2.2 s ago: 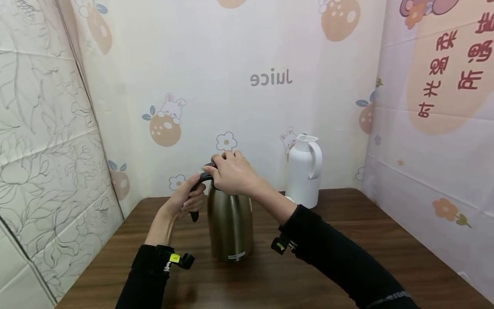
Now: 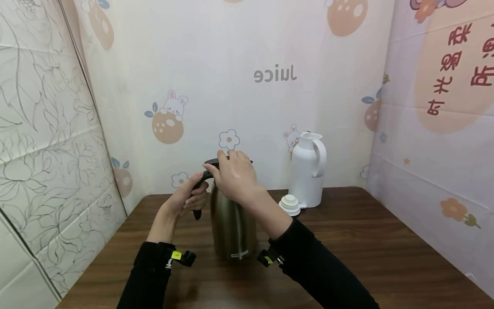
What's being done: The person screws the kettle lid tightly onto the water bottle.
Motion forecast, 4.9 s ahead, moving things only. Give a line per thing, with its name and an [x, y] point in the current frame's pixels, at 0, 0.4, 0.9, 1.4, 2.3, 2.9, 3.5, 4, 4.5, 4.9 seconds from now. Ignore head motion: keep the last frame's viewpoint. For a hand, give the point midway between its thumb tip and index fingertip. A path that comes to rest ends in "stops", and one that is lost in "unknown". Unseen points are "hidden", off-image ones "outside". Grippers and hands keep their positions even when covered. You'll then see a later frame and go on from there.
left hand: [203, 185] [203, 185] [203, 184] [206, 182] [214, 185] [217, 191] [229, 199] [236, 207] [237, 212] [236, 212]
right hand: [220, 160] [226, 163] [230, 168] [230, 169] [234, 168] stops

